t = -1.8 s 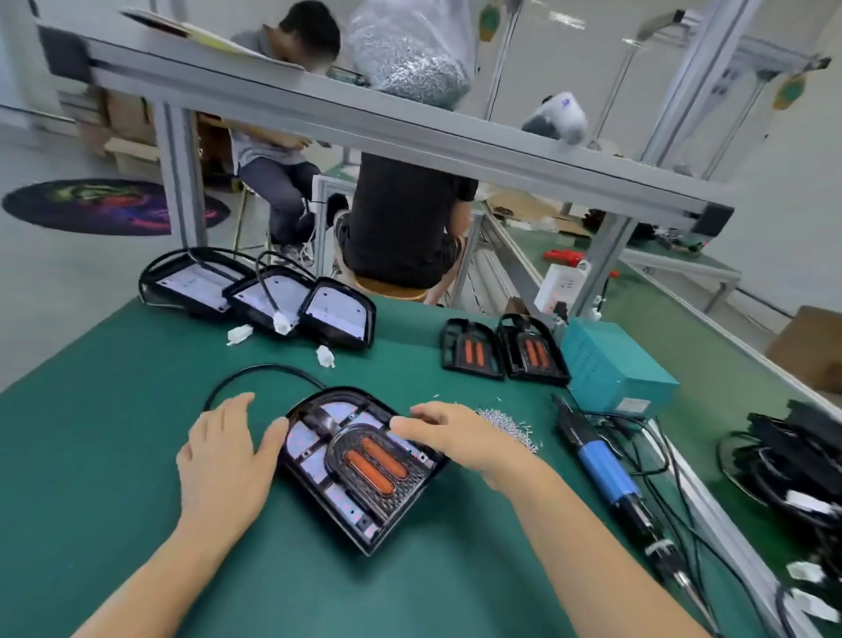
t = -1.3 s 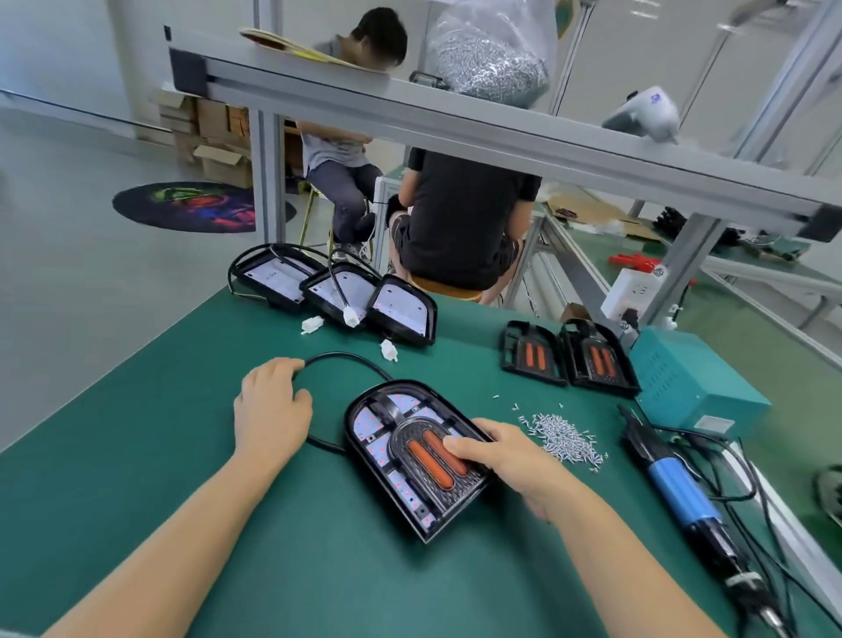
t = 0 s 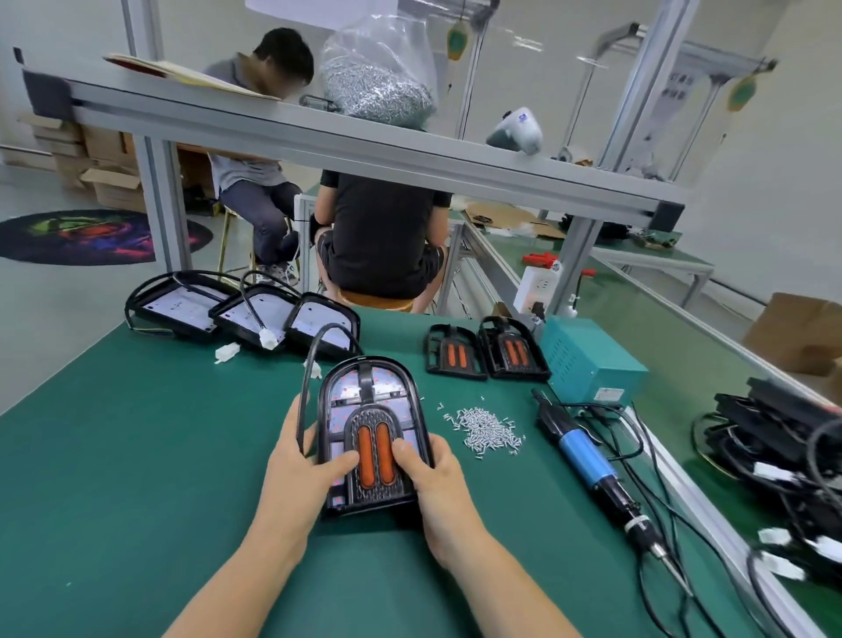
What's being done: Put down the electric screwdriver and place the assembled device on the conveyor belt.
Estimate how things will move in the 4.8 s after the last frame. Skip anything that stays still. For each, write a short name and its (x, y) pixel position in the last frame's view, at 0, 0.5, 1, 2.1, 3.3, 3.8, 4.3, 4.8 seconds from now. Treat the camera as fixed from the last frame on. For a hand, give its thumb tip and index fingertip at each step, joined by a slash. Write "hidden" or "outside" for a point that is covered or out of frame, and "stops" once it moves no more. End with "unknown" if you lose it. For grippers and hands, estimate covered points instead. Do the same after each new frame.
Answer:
assembled black lamp with orange strips and cable: (372, 434) (378, 438) (387, 441) (792, 385) outside outside (830, 374) (808, 374)
left hand: (354, 451)/(321, 387) (339, 423)/(345, 390) (351, 419)/(358, 389) (701, 403)/(680, 362) (810, 416)/outside (799, 414)/outside (791, 420)/(817, 370) (759, 415)/(800, 369)
right hand: (389, 444)/(396, 439) (384, 468)/(400, 420) (401, 451)/(396, 440) (825, 385)/(838, 360) outside outside (835, 375)/(828, 380) (840, 364)/(821, 375)

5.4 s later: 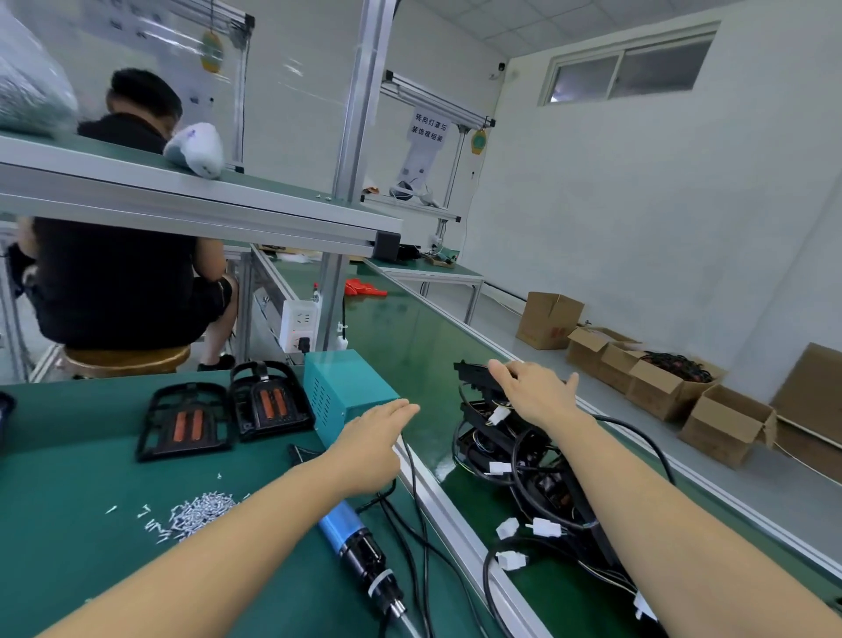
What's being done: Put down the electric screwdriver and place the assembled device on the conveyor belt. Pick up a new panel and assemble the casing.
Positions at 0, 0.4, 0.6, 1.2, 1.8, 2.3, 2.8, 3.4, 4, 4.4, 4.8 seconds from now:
assembled black lamp with orange strips and cable: (484, 379) (468, 382) (464, 382) (446, 381) (427, 418) (422, 417) stops
left hand: (381, 445)/(419, 392) (332, 453)/(369, 393) (280, 449)/(312, 384) (147, 539)/(185, 467) (101, 594)/(144, 520) (88, 605)/(125, 531) (57, 590)/(69, 513) outside outside outside outside
right hand: (496, 356)/(499, 377) (470, 352)/(479, 354) (445, 368)/(464, 364) (467, 389)/(452, 360) (454, 418)/(439, 401) (403, 397)/(398, 367) (102, 526)/(141, 472) outside outside outside outside

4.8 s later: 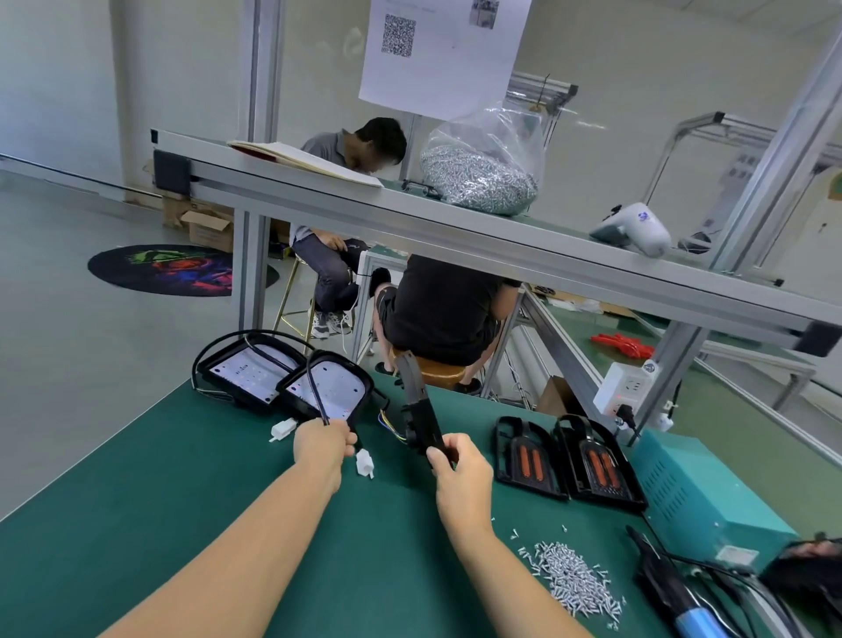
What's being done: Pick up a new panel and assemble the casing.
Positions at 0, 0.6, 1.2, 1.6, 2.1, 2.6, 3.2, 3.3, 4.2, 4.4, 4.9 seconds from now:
white LED panel in black housing with cable: (418, 405) (430, 403) (386, 574) (402, 597) (402, 595) (403, 598) (406, 602) (405, 605) (415, 603) (408, 607) (388, 618)
black casing cover with two orange strips: (529, 458) (529, 458) (529, 458) (529, 458) (529, 458) (529, 458) (529, 458) (529, 458) (523, 455) (477, 428) (401, 607)
left hand: (341, 434)/(347, 429) (351, 463)/(363, 444) (333, 502)/(353, 513) (345, 540)/(348, 543) (336, 548)/(336, 523) (337, 550)/(340, 525) (340, 550)/(345, 525) (340, 551)/(345, 528) (343, 556)/(349, 527) (342, 542)/(346, 533) (316, 491)/(363, 525)
right hand: (434, 450)/(434, 452) (462, 459)/(464, 455) (474, 605)/(457, 599) outside/(477, 624) (516, 505)/(522, 465) (519, 491)/(536, 467) (537, 476)/(552, 505) (536, 469)/(552, 487) (503, 474)/(548, 462) (473, 469)/(497, 448) outside/(439, 564)

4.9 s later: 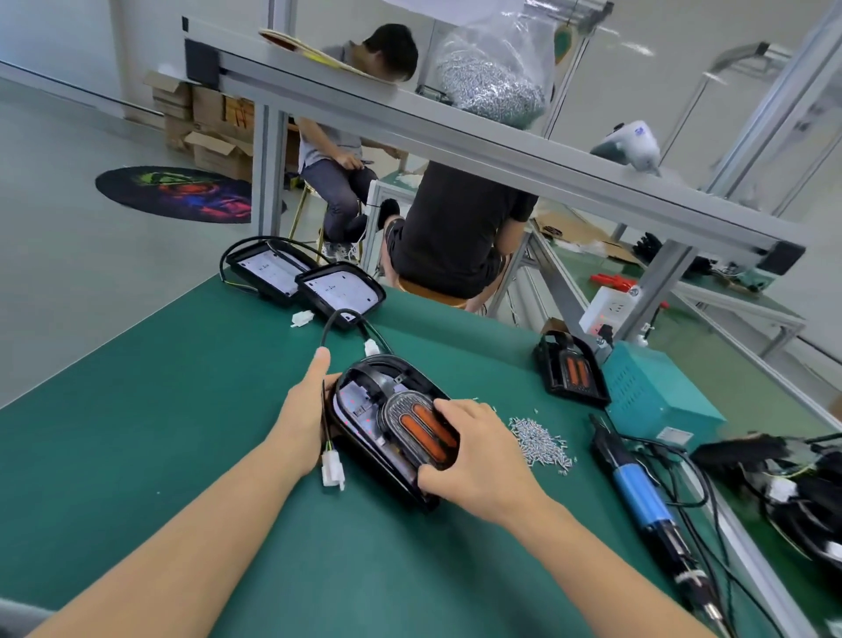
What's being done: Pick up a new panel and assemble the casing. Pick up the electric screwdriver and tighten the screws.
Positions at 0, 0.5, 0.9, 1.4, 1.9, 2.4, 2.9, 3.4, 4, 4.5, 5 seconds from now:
white LED panel in black housing with cable: (388, 431) (400, 434) (418, 438) stops
black casing cover with two orange strips: (399, 421) (417, 433) (449, 447) (483, 451) stops
blue and black electric screwdriver: (647, 508) (647, 508) (647, 508) (647, 501) (625, 488) (624, 486) (621, 483) (623, 482) (770, 412) (736, 361) (714, 361)
left hand: (333, 352)/(370, 383) (353, 380)/(352, 384) (347, 380)/(314, 361) (515, 405)/(524, 410) (522, 453)/(534, 460) (518, 442)/(532, 454) (517, 441)/(530, 451) (528, 444)/(539, 454) (543, 409)/(545, 402) (504, 410)/(513, 406) (495, 406)/(504, 402)
right hand: (419, 471)/(429, 410) (417, 476)/(433, 421) (454, 455)/(470, 405) (626, 509)/(652, 507) (601, 486)/(643, 476) (598, 479)/(643, 458) (593, 480)/(629, 464) (602, 482)/(631, 465) (733, 369)/(744, 363) (695, 313)/(728, 309) (673, 313)/(709, 304)

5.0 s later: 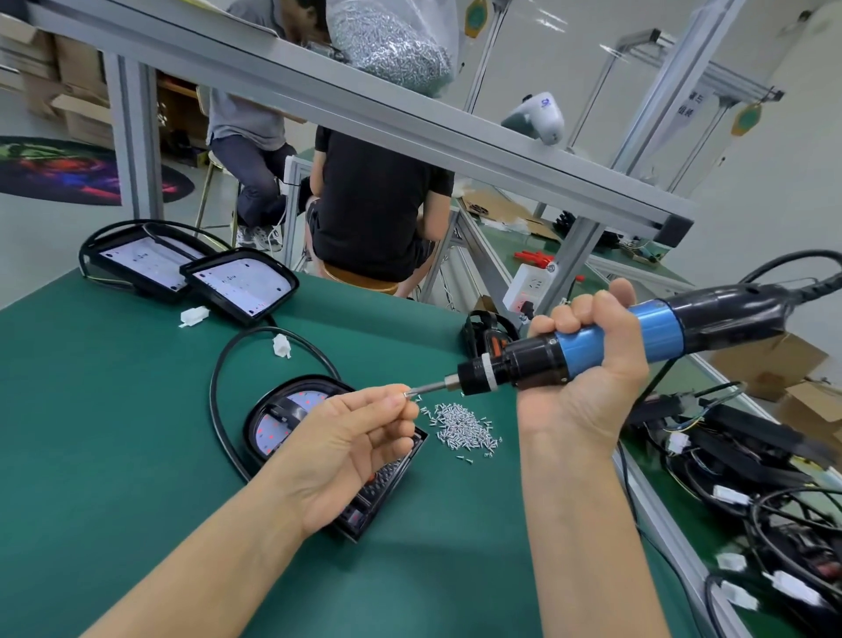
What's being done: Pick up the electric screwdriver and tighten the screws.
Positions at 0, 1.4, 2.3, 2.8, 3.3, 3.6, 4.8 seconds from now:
white LED panel in black housing with cable: (322, 450) (338, 451) (354, 455) (364, 455) (355, 459) (362, 461) (371, 453)
black casing cover with two orange strips: (368, 487) (343, 450) (358, 452) (368, 453) (360, 455) (369, 457) (382, 457)
blue and black electric screwdriver: (612, 342) (567, 370) (541, 376) (517, 375) (553, 377) (552, 374) (563, 393)
small silver screw: (409, 393) (394, 416) (403, 439) (404, 442) (418, 434) (424, 438) (437, 457)
left hand: (404, 404)/(415, 398) (350, 421)/(310, 347) (356, 448)/(305, 360) (359, 450)/(313, 364) (355, 427)/(307, 367) (353, 450)/(299, 414) (362, 429)/(336, 369)
right hand: (576, 291)/(608, 281) (515, 341)/(555, 311) (487, 359)/(518, 324) (465, 363)/(493, 327) (503, 359)/(532, 321) (503, 354)/(536, 315) (514, 375)/(547, 340)

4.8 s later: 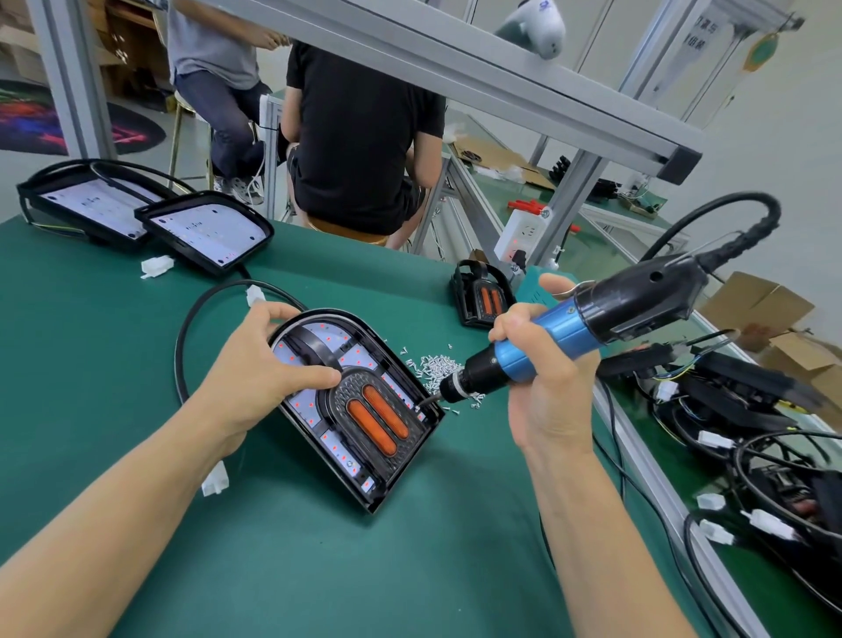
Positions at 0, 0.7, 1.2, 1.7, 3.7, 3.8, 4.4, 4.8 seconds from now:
left hand: (339, 381)/(309, 319) (340, 383)/(307, 322) (338, 381)/(308, 324) (339, 382)/(307, 324) (446, 379)/(468, 394) unknown
right hand: (501, 320)/(537, 281) (504, 324)/(539, 288) (502, 322)/(545, 298) (489, 325)/(534, 304) unknown

